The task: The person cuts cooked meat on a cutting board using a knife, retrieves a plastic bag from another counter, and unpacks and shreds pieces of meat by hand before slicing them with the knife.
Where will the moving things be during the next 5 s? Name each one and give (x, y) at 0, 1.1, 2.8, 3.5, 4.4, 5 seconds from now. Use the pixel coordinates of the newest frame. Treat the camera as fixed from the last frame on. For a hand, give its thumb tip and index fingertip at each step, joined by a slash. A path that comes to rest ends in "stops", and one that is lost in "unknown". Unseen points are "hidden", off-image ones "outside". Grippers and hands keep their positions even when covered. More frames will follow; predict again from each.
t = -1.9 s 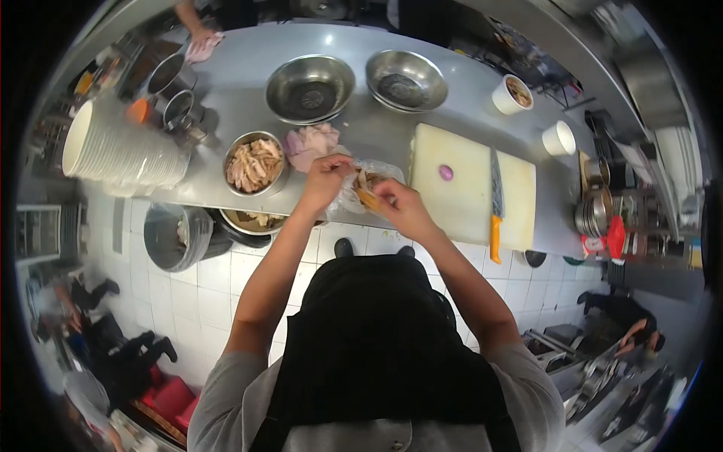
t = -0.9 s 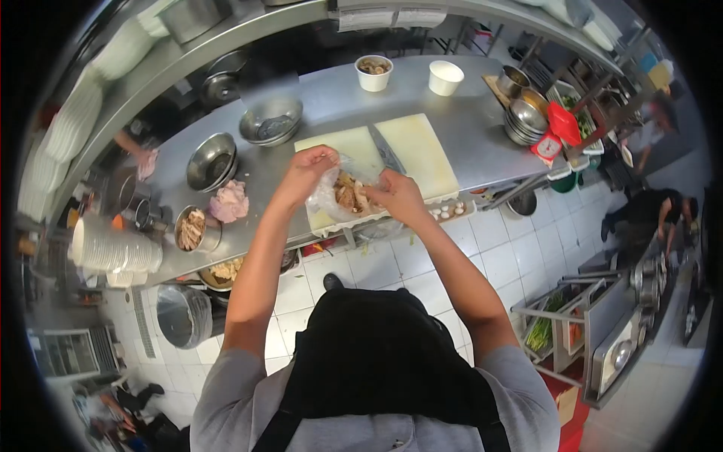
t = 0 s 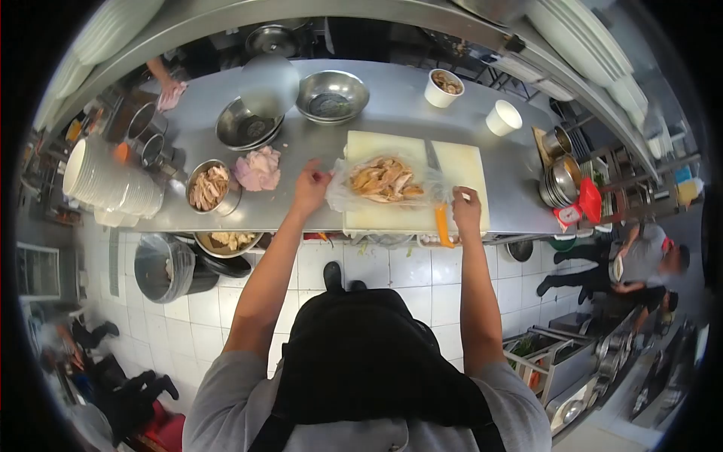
left hand: (331, 172)/(320, 162) (191, 437)/(190, 437) outside outside/(208, 451) stops
right hand: (452, 187)/(451, 189) (216, 319)/(214, 310) outside unknown

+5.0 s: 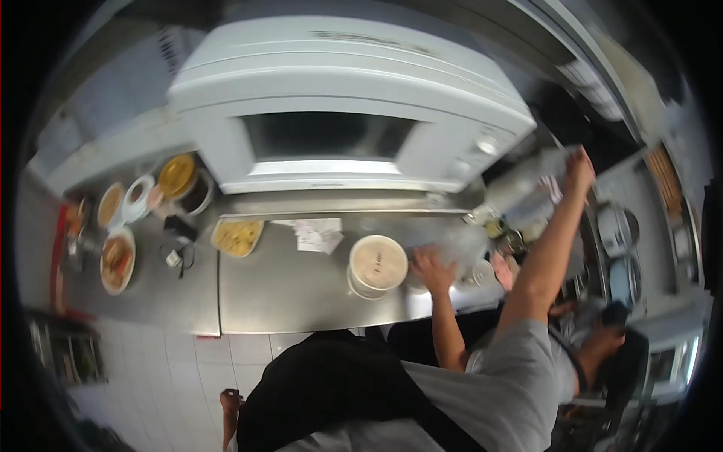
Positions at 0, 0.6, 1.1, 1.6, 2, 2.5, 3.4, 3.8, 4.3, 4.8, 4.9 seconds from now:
clear plastic bag with blue print: (537, 186) (572, 204) (156, 416) outside outside outside hidden hidden hidden hidden hidden
left hand: (237, 387)/(236, 388) (195, 363)/(205, 361) (142, 427)/(133, 412) outside outside unknown
right hand: (579, 145)/(574, 147) (566, 275)/(582, 253) (208, 451)/(204, 443) outside outside outside unknown

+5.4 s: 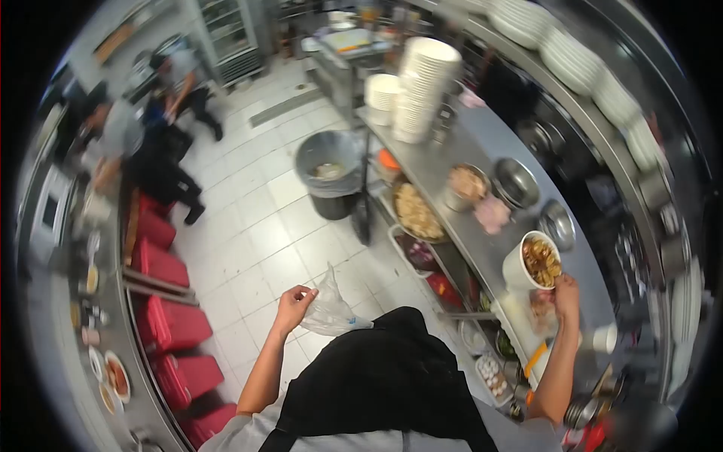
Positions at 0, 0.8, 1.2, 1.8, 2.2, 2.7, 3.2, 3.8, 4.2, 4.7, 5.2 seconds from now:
clear plastic bag with blue print: (330, 307) (197, 322) (157, 312) (138, 291) (174, 235) (305, 307) (422, 293) (504, 291) (524, 269) (507, 270) (542, 255)
white paper bowl of food: (533, 262) (149, 215) (109, 244) (92, 241) (92, 241) hidden hidden hidden hidden hidden hidden
long cooked meat strips: hidden hidden hidden hidden hidden hidden hidden hidden hidden (554, 342) (510, 290)
left hand: (315, 287)/(312, 292) (191, 328)/(189, 332) (149, 319)/(150, 317) (129, 293)/(132, 293) (163, 229)/(168, 232) (304, 288)/(315, 279) (449, 279)/(446, 273) (549, 280)/(540, 270) (558, 285)/(557, 285) (520, 264)/(521, 256) (546, 255)/(542, 259)
right hand: (556, 270)/(550, 275) (155, 198)/(160, 201) (111, 233)/(117, 234) (108, 237)/(110, 239) (173, 251)/(176, 244) (327, 326)/(338, 317) (530, 308)/(550, 324) (535, 306)/(555, 295) (543, 314)/(560, 305) (573, 323)/(577, 312) (539, 277)/(535, 264)

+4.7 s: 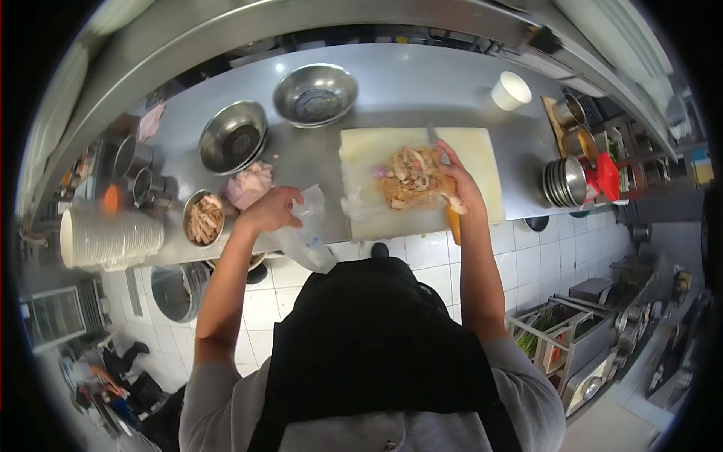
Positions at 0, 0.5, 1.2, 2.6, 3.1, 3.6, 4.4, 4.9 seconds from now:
clear plastic bag with blue print: (305, 232) (303, 187) (307, 197) stops
long cooked meat strips: (450, 194) (338, 227) (310, 224) (310, 224) (310, 224) (310, 224) (310, 224) hidden
left hand: (306, 213)/(301, 197) (304, 185)/(309, 189) (296, 177)/(284, 170) (409, 184)/(405, 176) (407, 165)/(397, 151) (399, 153)/(395, 149) (392, 207)/(386, 200) (302, 214)/(303, 208)
right hand: (442, 167)/(437, 141) (332, 205)/(313, 196) (416, 205)/(421, 170) (432, 167)/(435, 158) (422, 148)/(423, 143) (429, 196)/(429, 186) (433, 198)/(442, 196) (373, 246)/(371, 246)

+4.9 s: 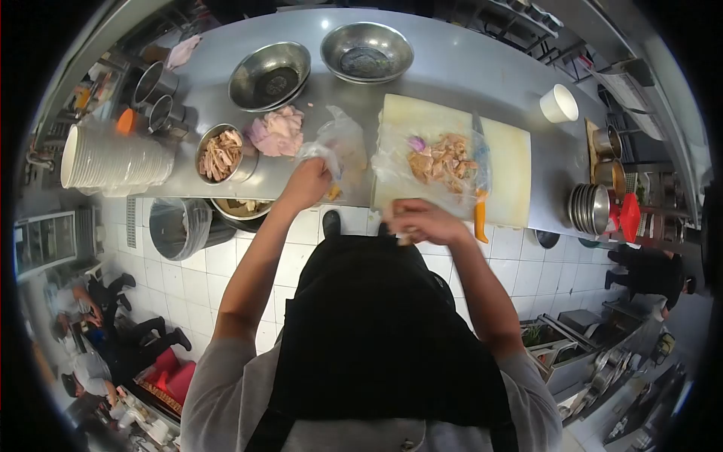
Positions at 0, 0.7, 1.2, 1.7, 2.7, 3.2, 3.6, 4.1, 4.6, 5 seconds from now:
clear plastic bag: (435, 163) (435, 163) (435, 163) (435, 163) (448, 133) (465, 134) (465, 134) (462, 140) (469, 118) (377, 120)
clear plastic bag with blue print: (339, 156) (337, 143) (338, 141) (321, 138) (301, 138) stops
pile of cooked meat pieces: (443, 162) (443, 162) (443, 162) (443, 162) (457, 145) (454, 158) stops
left hand: (327, 169)/(328, 162) (322, 146)/(328, 118) (323, 159)/(335, 119) (315, 129)/(311, 112) (428, 104)/(433, 99) (429, 116)/(438, 110) (449, 110)/(463, 102) (444, 121)/(459, 114) (429, 104)/(437, 89) (360, 122)/(360, 109)
right hand: (396, 217)/(394, 216) (361, 126)/(356, 124) (360, 107)/(357, 106) (469, 173)/(477, 165) (486, 131)/(486, 125) (500, 128)/(496, 119) (503, 142)/(502, 132) (494, 157)/(488, 145) (507, 136)/(506, 116) (393, 144)/(387, 116)

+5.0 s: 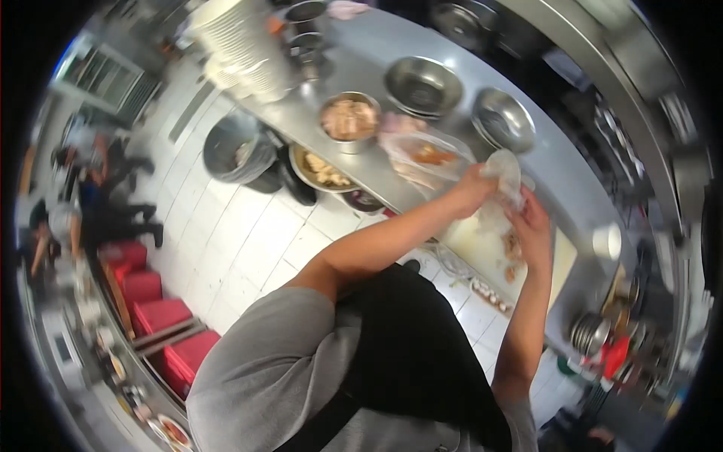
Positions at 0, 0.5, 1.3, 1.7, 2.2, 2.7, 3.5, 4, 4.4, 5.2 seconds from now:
clear plastic bag: (503, 183) (204, 132) hidden hidden hidden hidden hidden hidden hidden hidden
clear plastic bag with blue print: (427, 158) (427, 158) (427, 158) (427, 158) (430, 158) (442, 162) (433, 163) (436, 163) (438, 164) (473, 176)
knife with orange handle: (548, 282) (548, 282) (548, 282) (548, 282) (548, 282) (548, 282) (548, 282) (548, 282) (548, 282) (553, 264)
left hand: (494, 177)/(495, 167) (203, 130)/(190, 125) (454, 245)/(462, 241) (490, 210)/(496, 198) (429, 128)/(429, 121) (439, 132)/(442, 119) (425, 128)/(424, 130) (422, 131)/(422, 129) (428, 134)/(428, 131) (473, 146)/(483, 133)
right hand: (508, 208)/(512, 185) (521, 240)/(520, 231) (525, 255)/(533, 251) (543, 261)/(542, 259) (464, 176)/(468, 168) (527, 267)/(529, 260) (495, 201)/(498, 192) (532, 231)/(535, 230) (520, 227)/(524, 223) (543, 274)/(555, 270)

